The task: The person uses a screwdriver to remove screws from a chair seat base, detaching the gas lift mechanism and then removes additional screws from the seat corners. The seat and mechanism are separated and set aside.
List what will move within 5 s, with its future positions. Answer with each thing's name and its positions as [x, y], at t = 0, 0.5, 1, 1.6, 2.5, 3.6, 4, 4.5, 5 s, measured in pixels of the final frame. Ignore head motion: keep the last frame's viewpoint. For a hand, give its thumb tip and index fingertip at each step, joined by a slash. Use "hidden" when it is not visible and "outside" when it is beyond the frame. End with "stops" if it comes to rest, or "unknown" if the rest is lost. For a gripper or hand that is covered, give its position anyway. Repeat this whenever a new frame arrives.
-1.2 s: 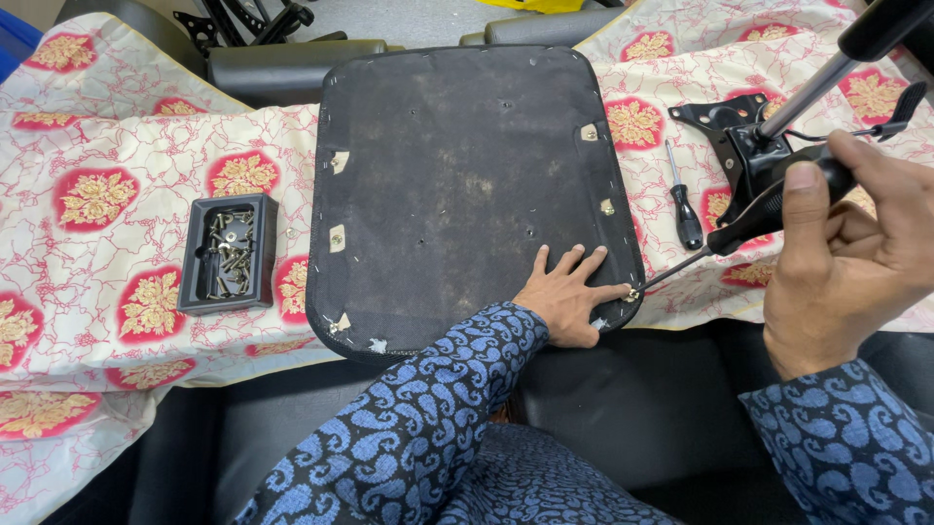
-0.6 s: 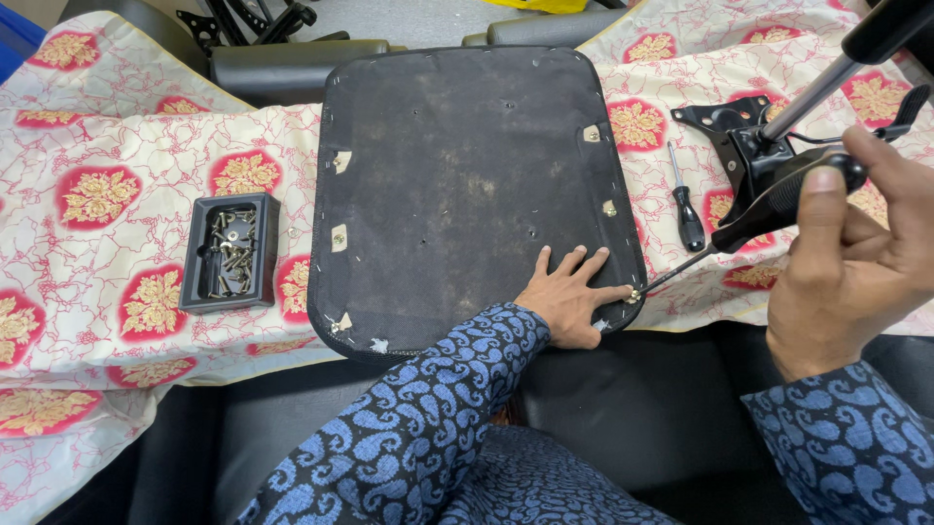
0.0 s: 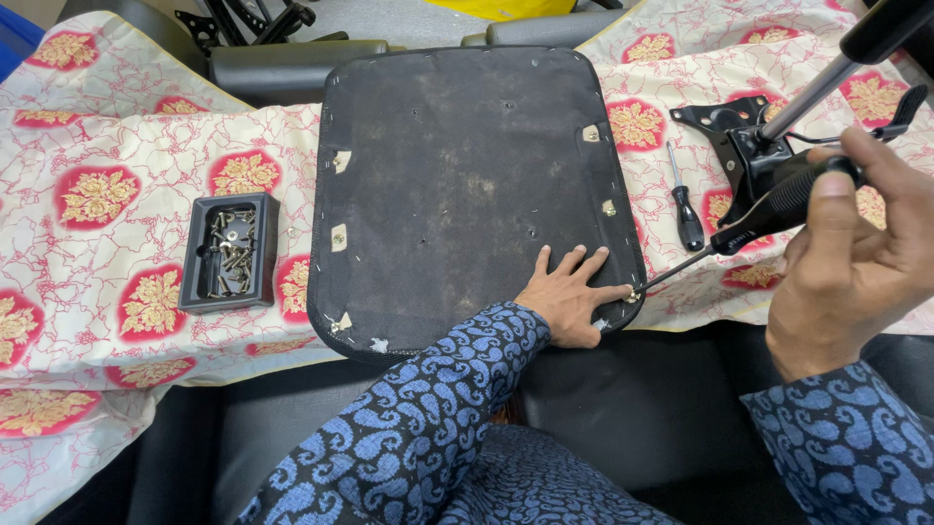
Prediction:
right hand: [831, 189]/[847, 158] [825, 180]/[852, 149] [833, 190]/[840, 161] [813, 184]/[830, 166] [836, 190]/[843, 163] [811, 173]/[829, 159] [819, 184]/[834, 160] [813, 182]/[837, 166] [812, 178]/[833, 159]

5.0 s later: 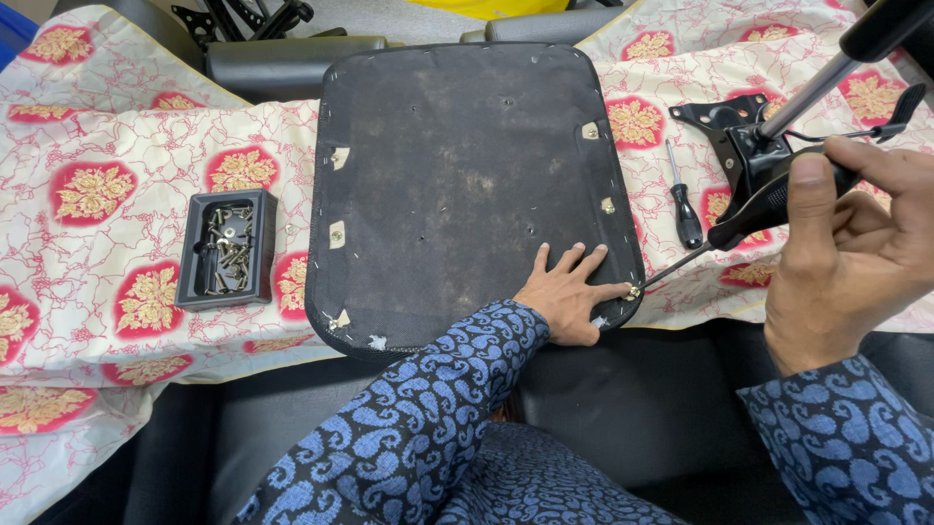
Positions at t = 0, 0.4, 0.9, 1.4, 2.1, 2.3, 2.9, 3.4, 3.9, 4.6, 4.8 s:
large black-handled screwdriver: [746, 222] [747, 221] [754, 218] [737, 161] [639, 217] [640, 220] [640, 230] stops
left hand: [584, 337]/[628, 290] [584, 338]/[628, 289] [587, 338]/[628, 289] [585, 338]/[628, 289] [585, 336]/[628, 287] [586, 336]/[628, 287] [587, 335]/[614, 269] stops
right hand: [811, 178]/[832, 159] [829, 177]/[839, 150] [832, 167]/[859, 138] [818, 188]/[816, 185] [663, 232]/[663, 233] [662, 233]/[664, 227] [623, 291]/[631, 284] [629, 295]/[630, 288] [628, 293]/[627, 280] [627, 290]/[632, 275] [625, 291]/[621, 267]

